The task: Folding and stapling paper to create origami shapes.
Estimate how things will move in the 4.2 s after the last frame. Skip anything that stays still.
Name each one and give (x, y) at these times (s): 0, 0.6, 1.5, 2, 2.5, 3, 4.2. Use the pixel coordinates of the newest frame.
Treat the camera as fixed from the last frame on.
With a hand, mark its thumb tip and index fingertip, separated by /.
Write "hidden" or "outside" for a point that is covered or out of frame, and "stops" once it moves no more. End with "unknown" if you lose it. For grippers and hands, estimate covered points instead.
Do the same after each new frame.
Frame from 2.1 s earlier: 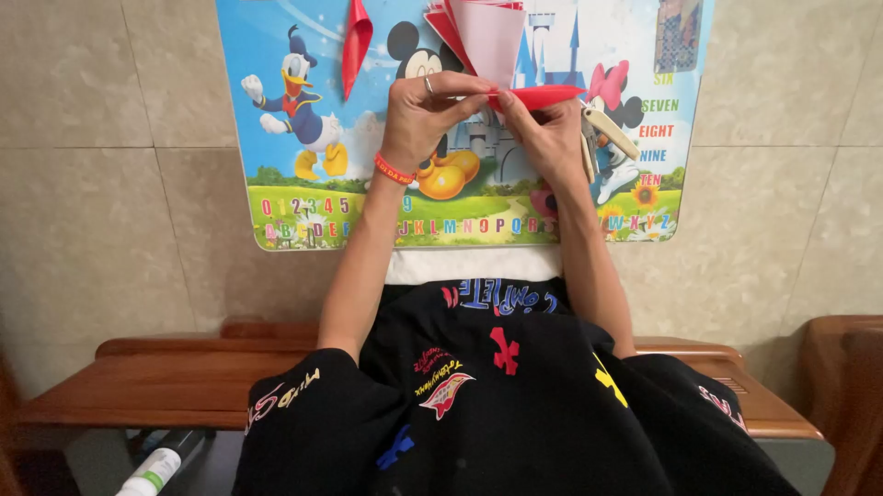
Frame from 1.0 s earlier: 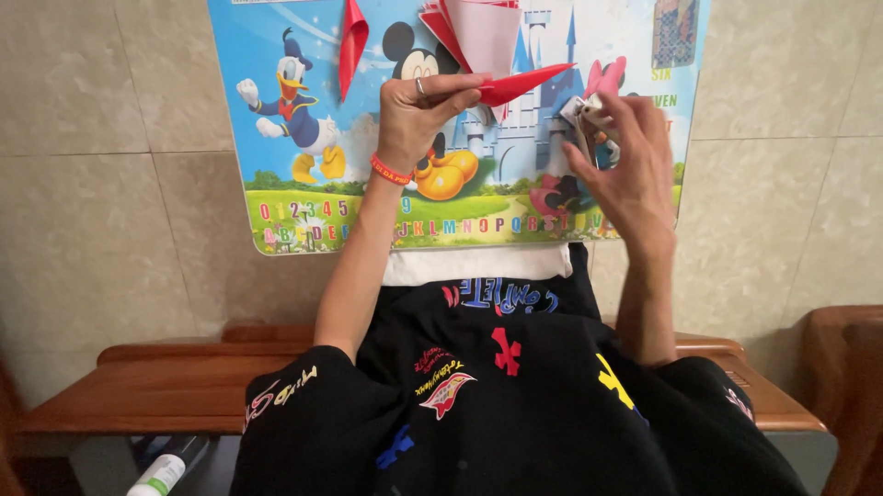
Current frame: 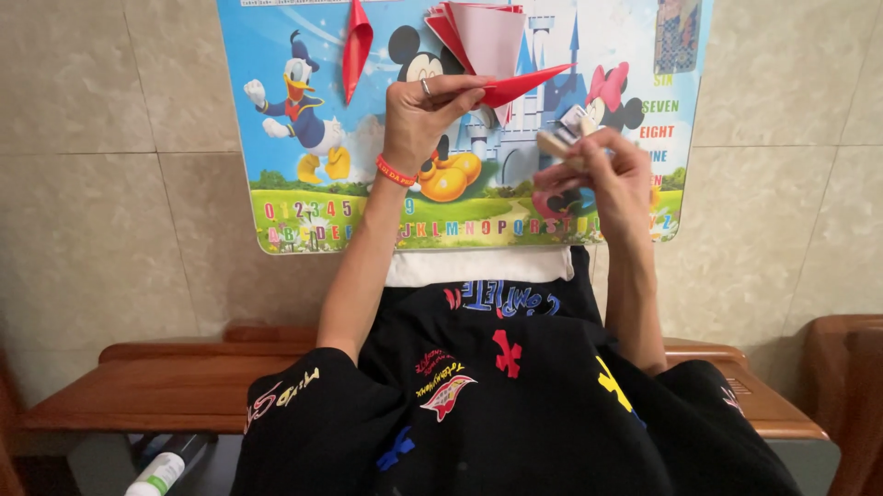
red paper cone: (357, 44) (357, 44) (357, 44) (357, 44) (357, 44) (357, 44) (271, 42)
cream stapler: (566, 146) (564, 148) (578, 131) (556, 141) (548, 158) (546, 141) (302, 78)
right hand: (590, 143)/(580, 146) (554, 170)/(564, 139) (581, 139)/(561, 130) (556, 140)/(544, 127) (525, 154)/(535, 146) (536, 143)/(531, 132) (299, 92)/(306, 69)

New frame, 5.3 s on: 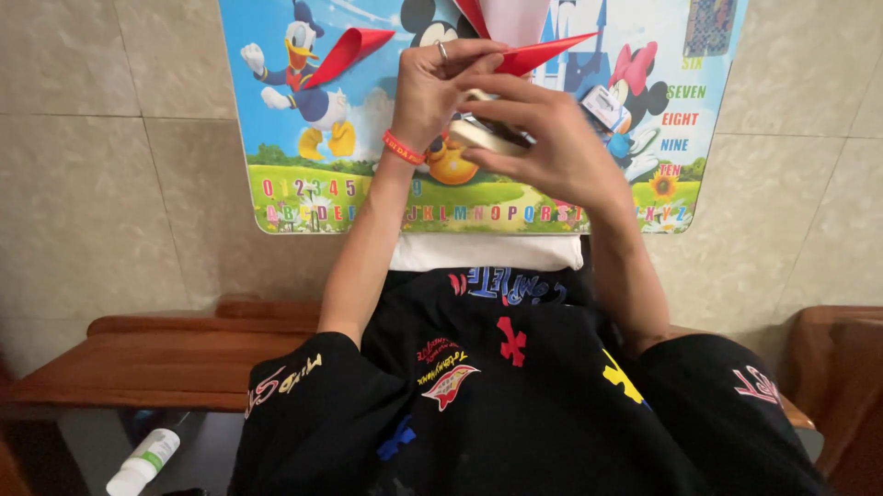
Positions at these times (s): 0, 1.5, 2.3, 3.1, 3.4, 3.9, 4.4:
red paper cone: (538, 55) (547, 71) (572, 64) (576, 67) (568, 64) (582, 66) (592, 67)
cream stapler: (488, 124) (533, 106) (544, 101) (549, 101) (551, 104) (556, 103) (561, 117)
left hand: (492, 61)/(499, 46) (498, 73)/(506, 57) (505, 76)/(518, 61) (511, 101)/(523, 68) (519, 102)/(534, 61) (526, 98)/(536, 64) (513, 72)/(547, 50)
right hand: (469, 163)/(462, 110) (513, 112)/(530, 74) (518, 105)/(531, 73) (522, 100)/(530, 82) (523, 104)/(534, 81) (531, 101)/(541, 81) (542, 121)/(552, 82)

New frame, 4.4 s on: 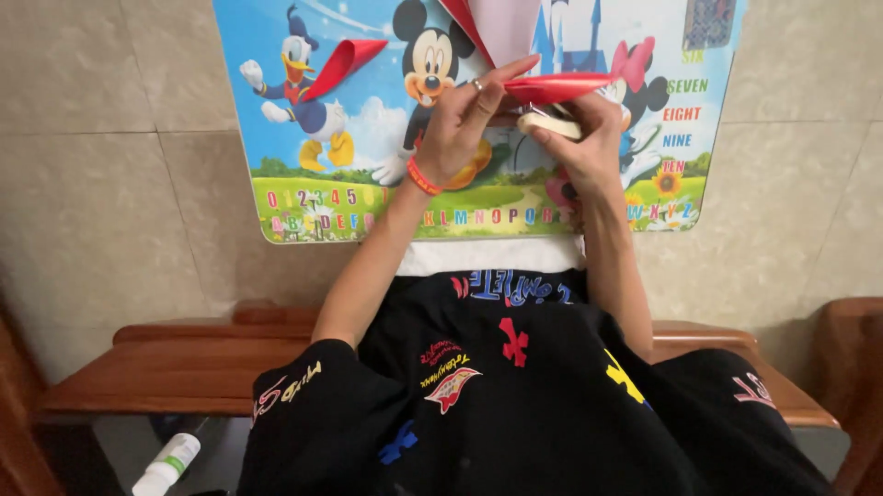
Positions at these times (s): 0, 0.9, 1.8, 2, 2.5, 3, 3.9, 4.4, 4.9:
red paper cone: (555, 87) (455, 118) (391, 92) stops
cream stapler: (550, 124) (547, 139) (645, 44) (631, 42) (641, 41) stops
left hand: (496, 85)/(532, 60) (436, 111)/(443, 97) (538, 77)/(486, 5) (540, 61)/outside (503, 40)/outside (502, 35)/outside (486, 28)/outside (494, 33)/(481, 25) (513, 64)/(500, 52)
right hand: (533, 128)/(542, 90) (575, 131)/(538, 121) (621, 45)/(657, 2) (606, 55)/outside (544, 37)/(544, 9) (527, 27)/outside (524, 37)/(528, 2) (525, 42)/outside (527, 43)/outside

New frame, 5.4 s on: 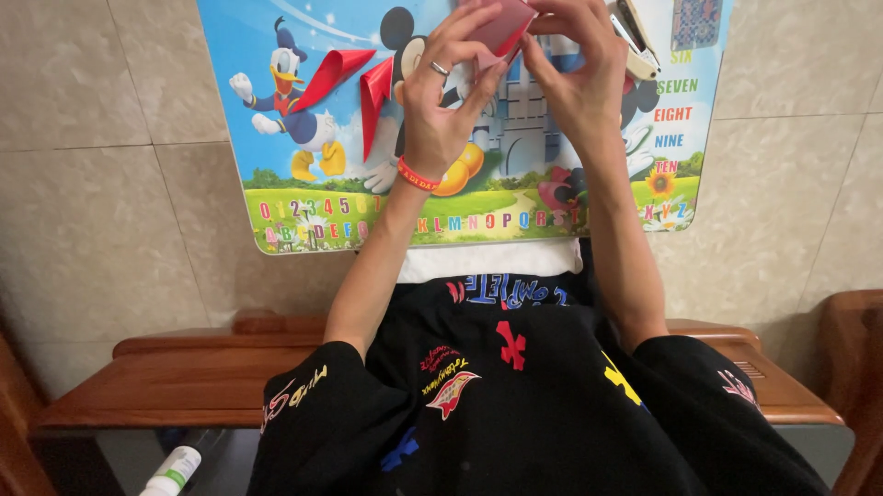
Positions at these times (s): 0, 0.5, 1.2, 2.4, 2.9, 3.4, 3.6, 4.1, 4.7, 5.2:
folded red and white paper sheet: (499, 30) (491, 29) (484, 42) (475, 33) outside (482, 23) (486, 29) (498, 23) (516, 47) (544, 52)
folded red paper triangle: hidden hidden hidden hidden hidden hidden hidden outside (437, 26) (437, 26)
left hand: (504, 65)/(489, 56) (495, 57)/(482, 43) (495, 69)/(459, 24) (460, 41)/(462, 28) outside (449, 22)/outside (479, 44)/(461, 8) (485, 62)/(483, 33) (507, 90)/(506, 77) (363, 10)/outside
right hand: (526, 37)/(538, 1) (513, 48)/(520, 28) (512, 53)/(517, 34) (496, 70)/(503, 52) (503, 67)/(491, 47) (557, 41)/(539, 10) (559, 44)/(524, 3) (550, 52)/outside (541, 63)/(564, 11) (562, 43)/outside

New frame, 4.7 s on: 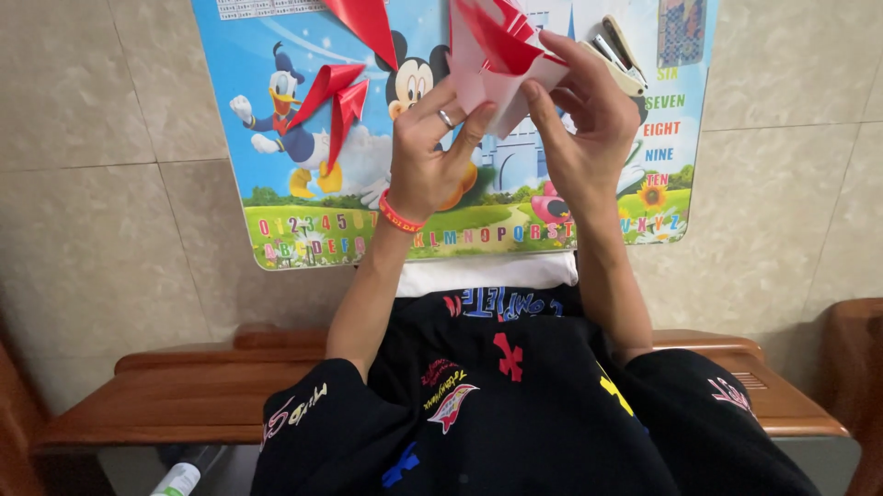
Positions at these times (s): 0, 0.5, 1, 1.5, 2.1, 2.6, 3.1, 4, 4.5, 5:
red paper cone: (324, 90) (326, 98) (327, 105) (332, 64) (338, 65) (321, 78) stops
folded red and white paper sheet: (502, 69) (530, 72) (526, 72) (519, 87) (516, 84) (579, 58) (551, 60) (547, 65) (504, 86) (509, 99)
folded red paper triangle: (367, 22) (367, 22) (367, 22) (367, 22) (367, 22) (432, 41) (427, 33) (466, 143) stops
stack of folded red and white papers: (476, 44) (476, 44) (476, 44) (476, 44) (476, 44) (476, 44) (488, 32) (455, 55) (445, 55) (445, 55)
left hand: (494, 109)/(493, 97) (357, 35)/outside (428, 88)/(414, 60) (489, 115)/(480, 101) (368, 64)/(339, 39) (466, 76)/(439, 48) (481, 88)/(462, 40) (443, 80)/(427, 116) (483, 104)/(484, 124) (504, 114)/(498, 104)
right hand: (527, 83)/(546, 35) (547, 64)/(571, 15) (554, 65)/(572, 20) (530, 77)/(552, 35) (533, 79)/(556, 50) (601, 45)/(622, 22) (575, 51)/(586, 22) (569, 60)/(579, 32) (525, 83)/(535, 59) (530, 85)/(559, 46)

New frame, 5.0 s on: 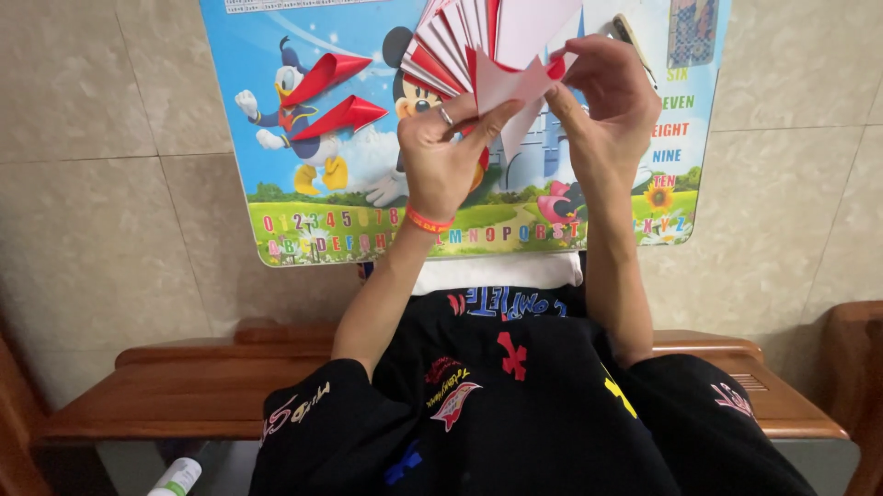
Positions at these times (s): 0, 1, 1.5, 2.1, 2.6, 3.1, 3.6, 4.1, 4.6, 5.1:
red paper cone: (328, 76) (328, 76) (328, 76) (267, 40) (337, 79) (253, 136) stops
folded red and white paper sheet: (517, 94) (547, 92) (555, 92) (527, 102) (524, 103) (486, 112) (475, 130) (460, 127) (474, 55) outside
left hand: (512, 109)/(506, 99) (530, 123)/(516, 107) (537, 131)/(506, 121) (371, 29)/(345, 6) (356, 79)/(338, 56) (508, 181)/(444, 79) (492, 165)/(425, 67) (451, 127)/(453, 123) (485, 87)/(476, 79) (527, 48)/outside
right hand: (539, 80)/(570, 41) (543, 118)/(567, 58) (554, 109)/(578, 53) (551, 87)/(560, 59) (560, 84)/(566, 58) (511, 111)/(519, 82) (507, 110)/(513, 98) (491, 124)/(503, 99) (516, 61)/(536, 8) outside

